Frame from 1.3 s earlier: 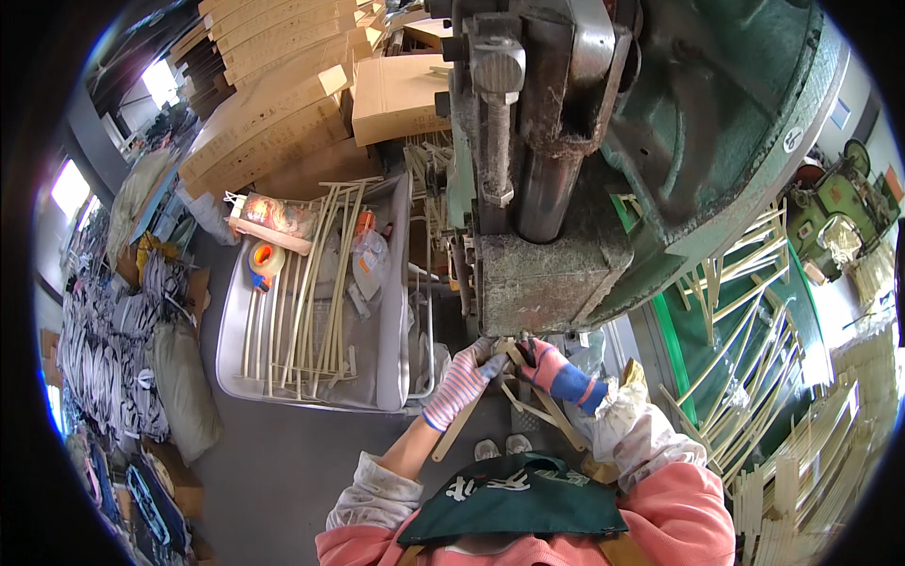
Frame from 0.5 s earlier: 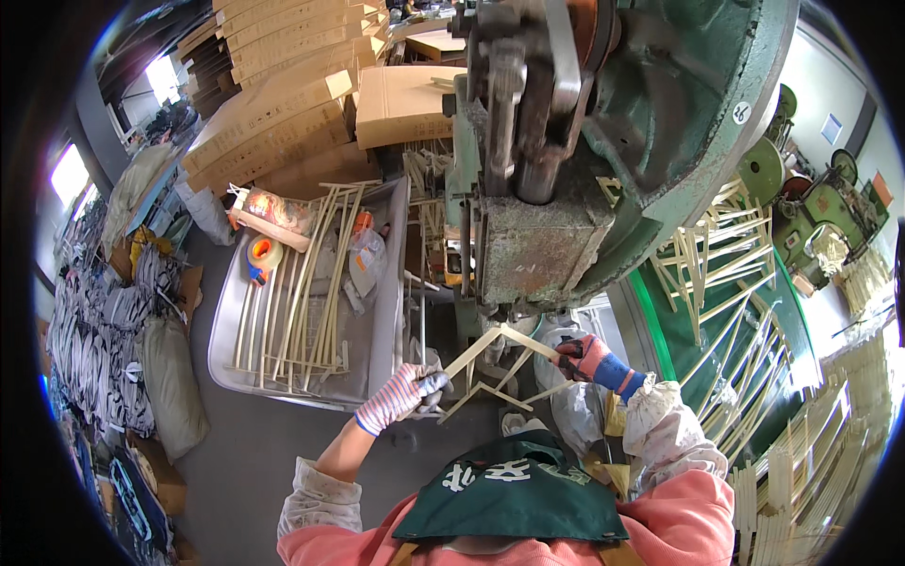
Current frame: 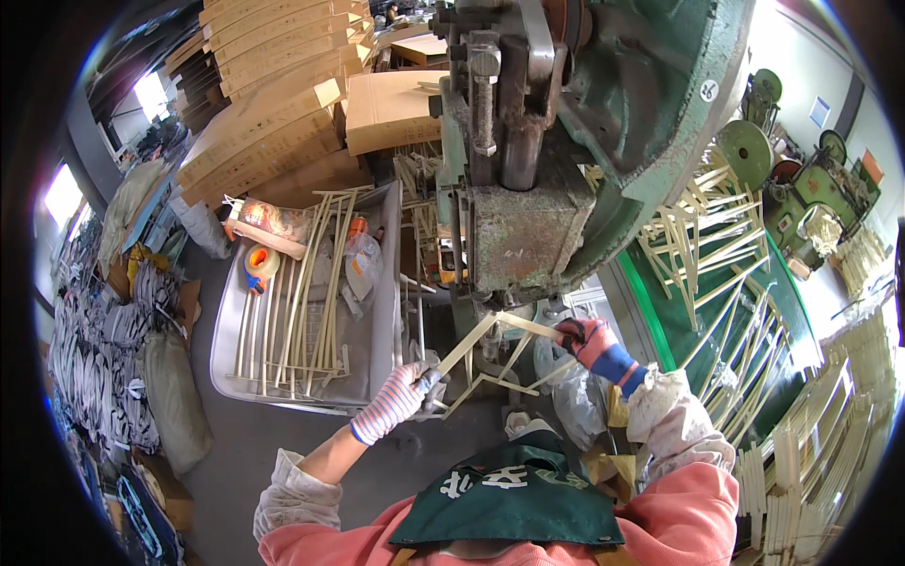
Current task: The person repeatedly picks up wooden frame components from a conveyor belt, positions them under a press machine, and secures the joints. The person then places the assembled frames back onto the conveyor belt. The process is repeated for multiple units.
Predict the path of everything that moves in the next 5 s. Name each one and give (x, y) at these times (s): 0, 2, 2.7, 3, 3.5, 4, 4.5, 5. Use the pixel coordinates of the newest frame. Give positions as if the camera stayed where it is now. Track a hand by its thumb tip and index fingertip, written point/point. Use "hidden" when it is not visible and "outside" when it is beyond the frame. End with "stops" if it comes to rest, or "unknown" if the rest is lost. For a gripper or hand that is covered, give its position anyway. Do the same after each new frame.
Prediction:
joined cream folding frame: (499, 347) (754, 257) (716, 217) (722, 242) hidden hidden hidden hidden
cream two-rod frame component: (724, 347) (724, 347) (724, 347) (724, 347) (717, 345) (720, 354) (726, 355) (741, 388)
cream two-rod frame component: (745, 364) (745, 364) (745, 364) (745, 364) (735, 380) (751, 375) (757, 379) (750, 391)
left hand: (440, 370)/(441, 386) (766, 427)/(782, 415) (655, 394)/(657, 387) (645, 392)/(645, 383) (670, 374)/(667, 376) (689, 420)/(683, 419) (718, 414)/(708, 409) (715, 434)/(706, 430)
right hand: (559, 338)/(557, 331) (756, 334)/(759, 329) (712, 202)/(712, 201) (710, 431)/(713, 428) (704, 458)/(705, 452) (706, 446)/(711, 433) (703, 450)/(708, 442) (690, 475)/(691, 475)

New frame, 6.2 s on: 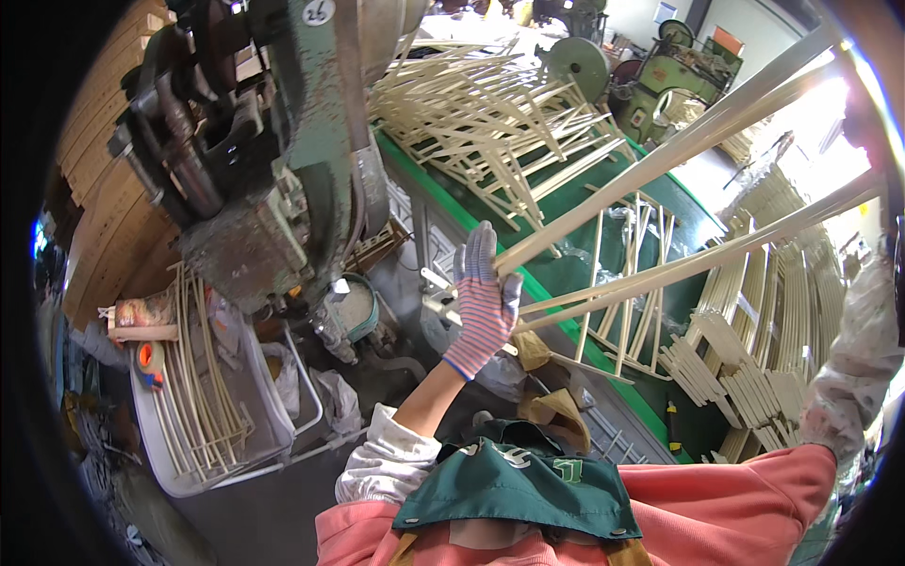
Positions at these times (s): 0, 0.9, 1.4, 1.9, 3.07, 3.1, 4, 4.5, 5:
cream two-rod frame component: (679, 212) (367, 394) (338, 354) (333, 316) (224, 427) (242, 426) (277, 370) (279, 356) (274, 349)
cream two-rod frame component: (686, 224) (408, 402) (377, 411) (341, 372) (472, 315) (448, 326) (360, 362) (360, 361) (356, 348)
left hand: (525, 278)/(493, 235) (411, 387)/(393, 368) (388, 409)/(369, 394) (328, 441)/(315, 412) (316, 418)/(311, 408) (319, 405)/(313, 397) (325, 328)/(315, 337) (327, 327)/(327, 338) (333, 343)/(329, 342)
right hand: (826, 178)/(833, 138) (428, 417)/(410, 398) (393, 459)/(375, 432) (449, 388)/(441, 385) (562, 244)/(550, 237) (519, 271)/(506, 262) (361, 353)/(362, 359) (352, 313)/(347, 311) (354, 317)/(347, 314)

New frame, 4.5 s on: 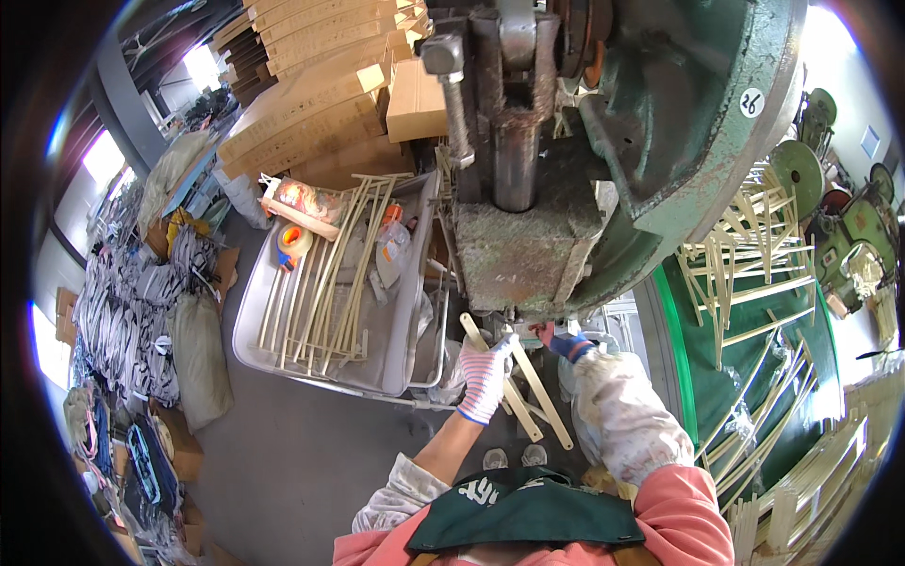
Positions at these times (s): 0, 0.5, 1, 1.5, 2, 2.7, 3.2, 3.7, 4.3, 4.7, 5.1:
cream two-rod frame component: (501, 378) (489, 390) (476, 390) (463, 392) (452, 445) (475, 388) (467, 380) (468, 379) (469, 377) (466, 371) (472, 376)
cream two-rod frame component: (539, 392) (542, 379) (539, 377) (539, 377) (539, 377) (542, 383) (534, 377) (532, 380) (539, 374) (536, 376) (537, 391)
left hand: (512, 334)/(507, 343) (510, 351)/(505, 347) (474, 355)/(475, 343) (448, 383)/(451, 368) (470, 447)/(482, 433) (477, 390)/(482, 409) (469, 381)/(472, 400) (467, 381)/(468, 400) (466, 381)/(469, 398) (464, 377)/(467, 394) (463, 390)/(456, 394)
right hand: (532, 326)/(527, 320) (530, 329)/(525, 322) (527, 332)/(520, 326) (512, 393)/(507, 368) (506, 436)/(485, 418) (528, 366)/(519, 334) (530, 369)/(523, 324) (536, 366)/(514, 327) (554, 379)/(546, 386) (546, 376)/(546, 387) (548, 394)/(548, 406)

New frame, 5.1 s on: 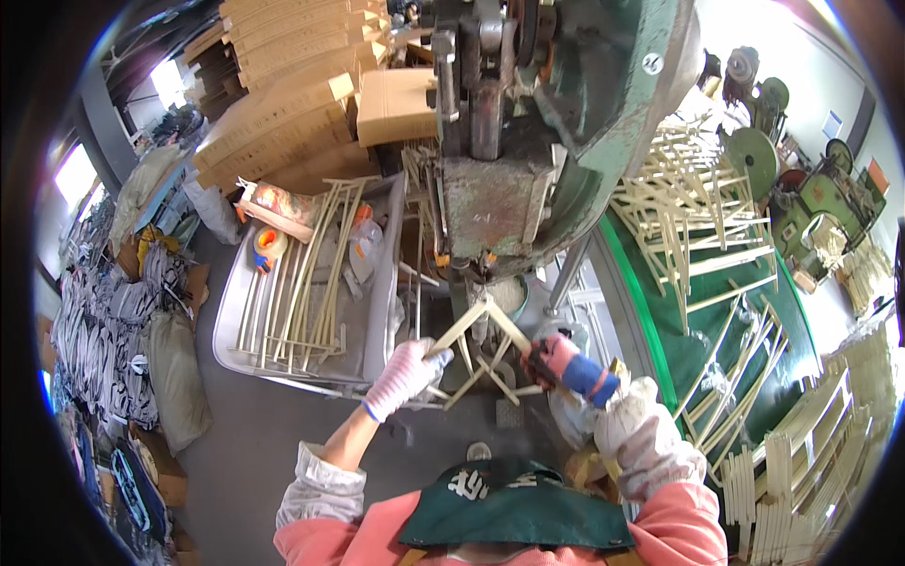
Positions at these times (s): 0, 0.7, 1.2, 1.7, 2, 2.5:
cream two-rod frame component: (452, 340) (455, 432) (449, 443) (436, 420) (425, 419) (411, 425)
cream two-rod frame component: (515, 340) (520, 429) (521, 448) (504, 422) (490, 421) (502, 410)
left hand: (446, 353)/(439, 359) (452, 446)/(440, 444) (454, 456)/(442, 452) (441, 435)/(435, 436) (431, 433)/(418, 435) (418, 439)/(400, 441)
right hand: (525, 352)/(526, 365) (532, 437)/(527, 447) (545, 270)/(546, 264) (551, 255)/(554, 246) (541, 285)/(541, 276) (540, 424)/(518, 406)

